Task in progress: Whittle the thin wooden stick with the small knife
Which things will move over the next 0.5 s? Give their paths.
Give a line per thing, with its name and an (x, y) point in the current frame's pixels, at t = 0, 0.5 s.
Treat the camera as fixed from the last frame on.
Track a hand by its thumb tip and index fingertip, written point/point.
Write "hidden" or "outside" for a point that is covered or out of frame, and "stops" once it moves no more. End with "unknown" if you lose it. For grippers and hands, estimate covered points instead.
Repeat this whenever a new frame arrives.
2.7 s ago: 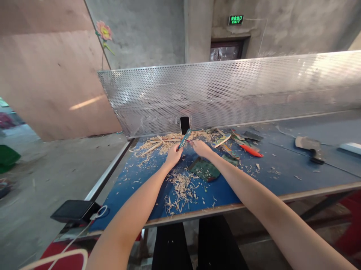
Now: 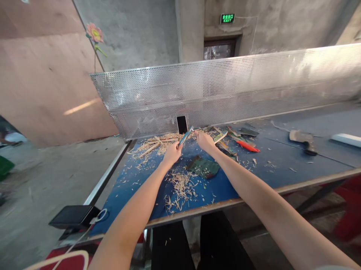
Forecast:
teal utility knife: (184, 138) (195, 145)
thin wooden stick: (197, 133) (211, 128)
left hand: (184, 143)/(181, 150) (188, 152)/(189, 152)
right hand: (195, 133)/(197, 137) (209, 129)/(209, 133)

